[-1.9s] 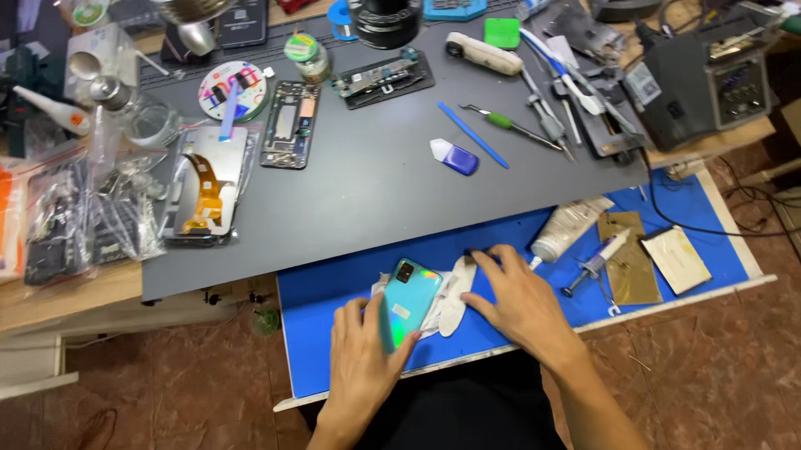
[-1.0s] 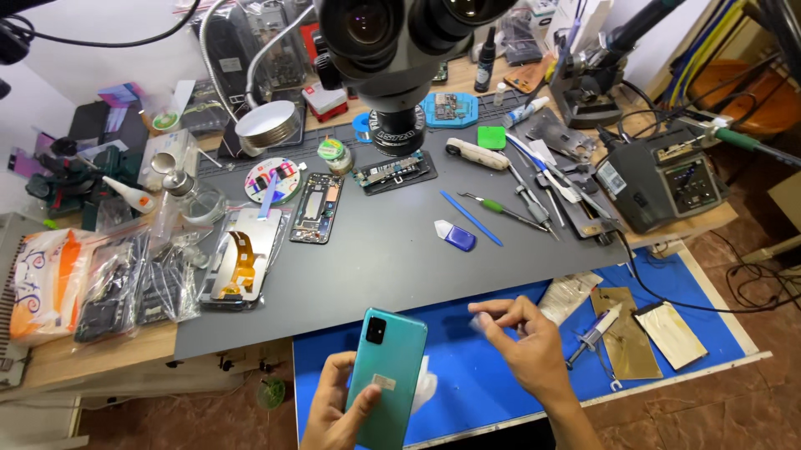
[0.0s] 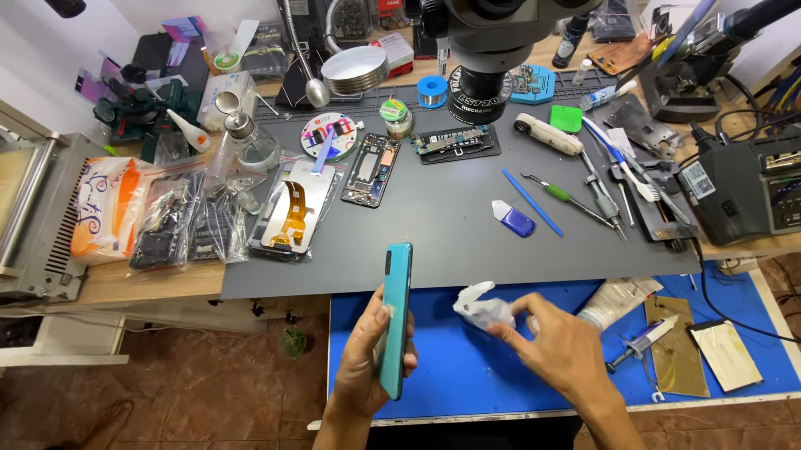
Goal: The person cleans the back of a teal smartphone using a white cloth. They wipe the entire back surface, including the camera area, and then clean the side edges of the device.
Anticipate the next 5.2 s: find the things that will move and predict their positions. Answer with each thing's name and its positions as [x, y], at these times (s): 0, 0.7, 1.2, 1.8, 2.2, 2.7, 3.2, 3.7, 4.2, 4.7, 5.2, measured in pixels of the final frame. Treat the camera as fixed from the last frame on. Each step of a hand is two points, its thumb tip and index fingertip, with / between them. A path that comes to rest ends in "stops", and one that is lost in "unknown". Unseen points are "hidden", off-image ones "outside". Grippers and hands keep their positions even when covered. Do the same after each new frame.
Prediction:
teal smartphone: [396, 321] [408, 303] [407, 281] [420, 273] [423, 271] [406, 265] [412, 258] [413, 254] [410, 245] [424, 250] [420, 253]
crumpled white cloth: [483, 309] [487, 320] [489, 327] [500, 321] [501, 326] [501, 334] stops
flat white oval scraper tool: [533, 324] [545, 342] [553, 355] [530, 333] [510, 314] [479, 285] hidden hidden hidden [483, 259] [483, 263]
left hand: [385, 307]/[402, 282] [406, 292]/[437, 260] [397, 274]/[409, 245] [417, 278]/[412, 240] [431, 289]/[413, 247] [427, 282]/[430, 244] [431, 272]/[431, 237] [431, 265]/[429, 234] [427, 250]/[423, 222] [442, 264]/[437, 227] [439, 263]/[431, 228]
right hand: [491, 328]/[515, 321] [423, 314]/[421, 301] [492, 346]/[506, 351] [496, 349]/[524, 358] [465, 287]/[458, 272] [446, 274]/[441, 269] [449, 260]/[462, 277] [449, 260]/[451, 271] [458, 283]/[441, 256] [459, 258]/[467, 268] [453, 257]/[450, 252]

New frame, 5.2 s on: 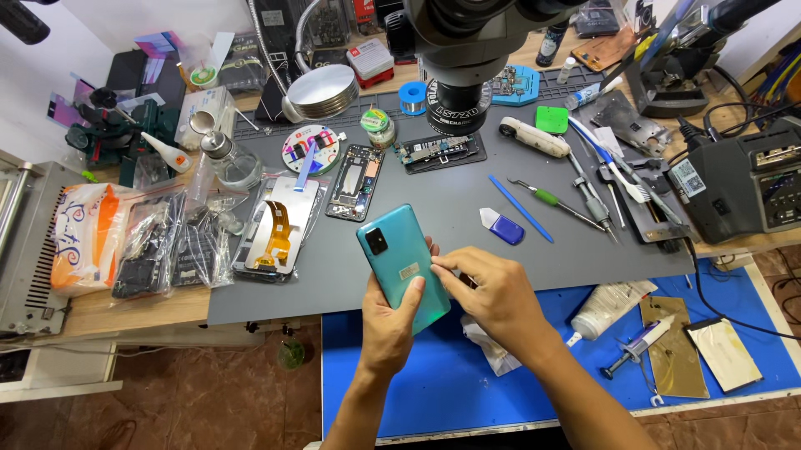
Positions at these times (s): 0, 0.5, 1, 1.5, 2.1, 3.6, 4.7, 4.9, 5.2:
teal smartphone: [403, 269] [411, 260] [409, 260] [409, 261] [409, 264] [397, 282] stops
flat white oval scraper tool: [466, 279] [463, 261] [458, 259] [461, 257] [458, 250] [469, 277] [463, 285] [470, 285] [464, 292]
left hand: [422, 280]/[413, 242] [431, 263]/[419, 240] [428, 264]/[418, 242] [426, 264]/[415, 242] [427, 266]/[416, 249] [404, 273]/[395, 266] [422, 292]/[406, 261] [413, 290]/[403, 261] [415, 287]/[402, 263]
right hand: [436, 273]/[432, 267] [436, 260]/[437, 258] [434, 256]/[438, 258] [434, 253]/[436, 254] [434, 251]/[436, 253] [439, 269]/[423, 271] [434, 278]/[432, 285] [437, 282]/[422, 279] [421, 295]/[430, 291]

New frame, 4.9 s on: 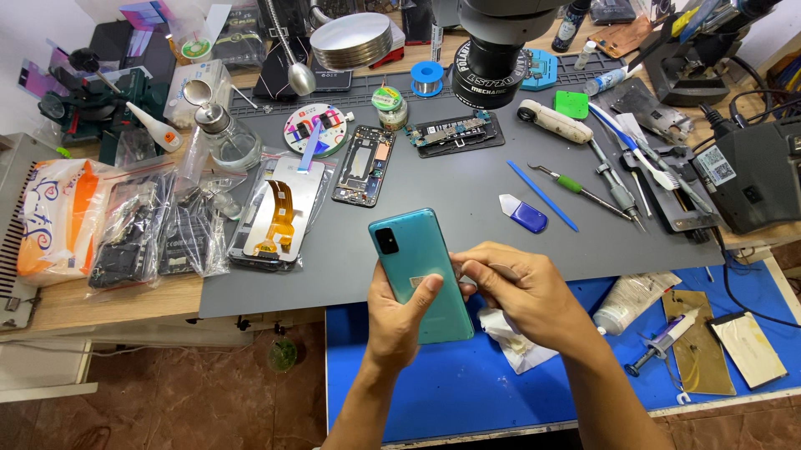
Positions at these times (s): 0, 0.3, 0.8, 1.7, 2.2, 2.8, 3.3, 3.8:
teal smartphone: [421, 275] [421, 272] [426, 311] [444, 254] [456, 265] [428, 307] [424, 280] [423, 277]
flat white oval scraper tool: [502, 271] [497, 278] [514, 268] [547, 359] [623, 308] [493, 310] [484, 286] [477, 270]
left hand: [438, 277]/[423, 247] [438, 275]/[421, 249] [428, 303]/[445, 291] [434, 280]/[415, 245] [414, 270]/[410, 255] [413, 260]/[412, 263] [437, 270]/[436, 238] [439, 265]/[443, 241]
right hand: [467, 267]/[447, 266] [448, 281]/[457, 277] [482, 254]/[476, 256] [522, 358]/[548, 362] [567, 296]/[579, 257] [453, 309]/[458, 321] [457, 272]/[453, 275] [454, 265]/[455, 274]

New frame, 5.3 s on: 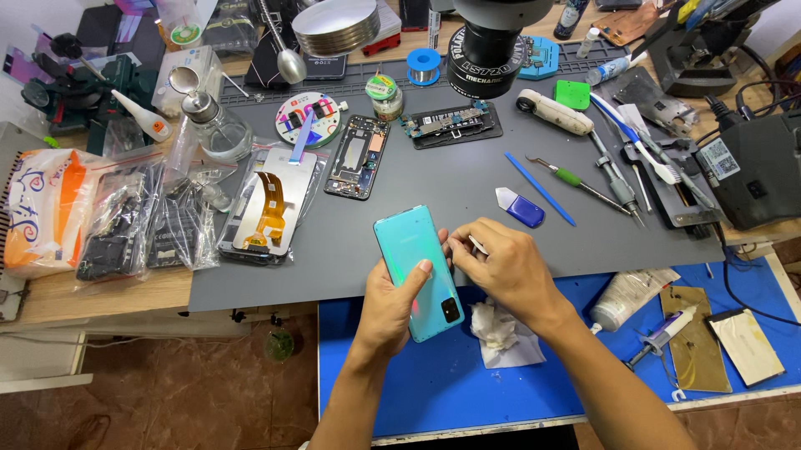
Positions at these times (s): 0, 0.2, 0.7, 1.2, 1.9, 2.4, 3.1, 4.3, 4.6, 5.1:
teal smartphone: [418, 274] [417, 276] [397, 279] [399, 282] [408, 287] [416, 280] stops
flat white oval scraper tool: [478, 245] [491, 216] [516, 327] hidden hidden [470, 265] [468, 268] [478, 275] [482, 271] [485, 270]
left hand: [435, 260]/[435, 237] [435, 264]/[437, 241] [394, 261]/[415, 259] [398, 262]/[413, 259] [413, 263]/[388, 209] [419, 255]/[388, 208] [425, 252]/[388, 209] [425, 252]/[396, 208] [428, 254]/[393, 206] [432, 255]/[389, 206]
right hand: [450, 241]/[455, 247] [477, 207]/[479, 213] [502, 313]/[509, 308] [505, 349]/[540, 350] [442, 289]/[428, 273] [437, 255]/[440, 252] [435, 252]/[435, 257] [435, 261]/[430, 260] [443, 259]/[436, 253] [452, 255]/[439, 255]

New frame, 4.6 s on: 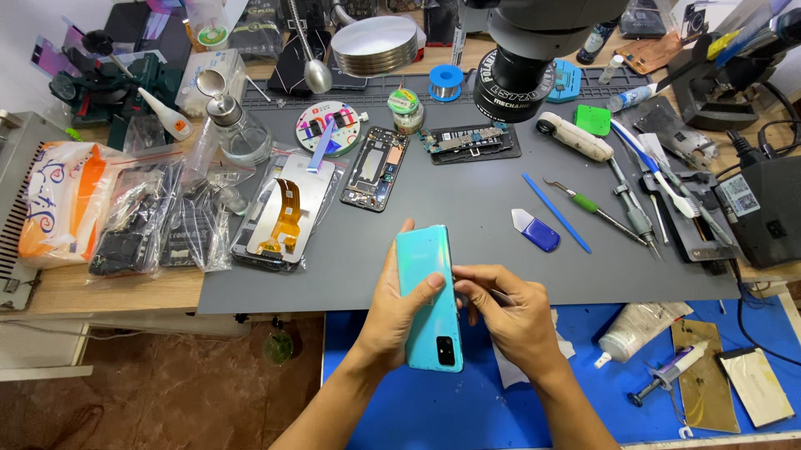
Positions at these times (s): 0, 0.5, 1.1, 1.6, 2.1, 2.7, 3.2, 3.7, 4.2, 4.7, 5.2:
teal smartphone: [429, 299] [431, 296] [427, 295] [425, 298] [425, 299] [424, 297] [412, 293] [411, 304] [427, 308] [434, 314] [402, 278]
flat white oval scraper tool: [499, 296] [502, 294] [497, 300] [501, 292] [502, 315] [498, 311] [535, 331] [536, 318] [538, 305] [465, 251] [481, 240]
left hand: [446, 275]/[410, 221] [448, 275]/[406, 221] [435, 274]/[403, 221] [435, 277]/[404, 220] [436, 279]/[406, 221] [433, 278]/[404, 220] [415, 269]/[419, 256] [416, 276]/[419, 262] [436, 285]/[453, 268] [444, 283]/[458, 267] [438, 269]/[426, 253]
right hand: [459, 280]/[453, 274] [469, 277]/[455, 276] [465, 294]/[460, 300] [458, 286]/[448, 274] [466, 311]/[471, 326] [456, 302]/[456, 311] [504, 309]/[508, 340] [538, 355]/[526, 340] [540, 305]/[531, 260] [463, 251]/[450, 242] [464, 235]/[466, 235]

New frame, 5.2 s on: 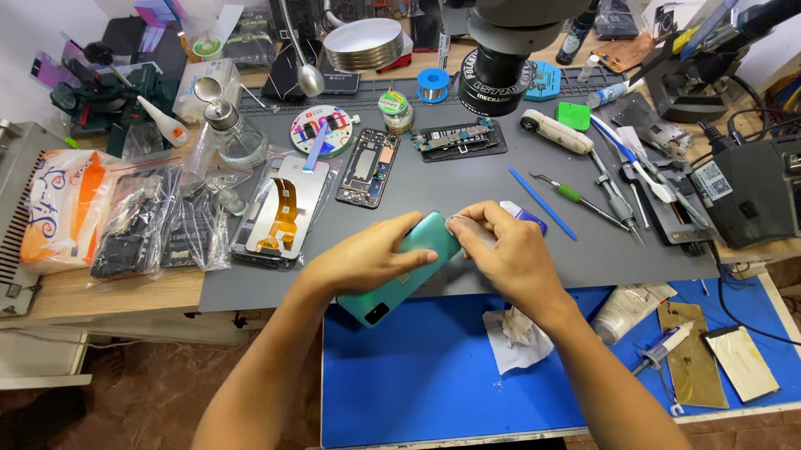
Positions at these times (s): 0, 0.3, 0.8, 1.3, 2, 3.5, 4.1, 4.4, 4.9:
teal smartphone: [398, 270] [395, 252] [397, 253] [403, 252] [408, 250] [405, 273] [419, 269] [421, 265] [411, 270]
flat white oval scraper tool: [472, 230] [467, 222] [466, 223] [467, 234] [467, 239] [477, 288] [471, 275] [472, 263] [470, 254]
left hand: [432, 259]/[420, 246] [433, 234]/[425, 220] [428, 238]/[425, 220] [429, 246]/[427, 221] [426, 251]/[426, 222] [405, 234]/[411, 240] [427, 235]/[411, 233] [432, 236]/[414, 235] [407, 232]/[406, 233]
right hand: [455, 226]/[457, 226] [450, 217]/[449, 220] [452, 217]/[453, 224] [450, 221]/[454, 231] [454, 224]/[457, 237] [456, 259]/[451, 258] [453, 258]/[455, 266] [456, 251]/[453, 259] [478, 248]/[459, 219]

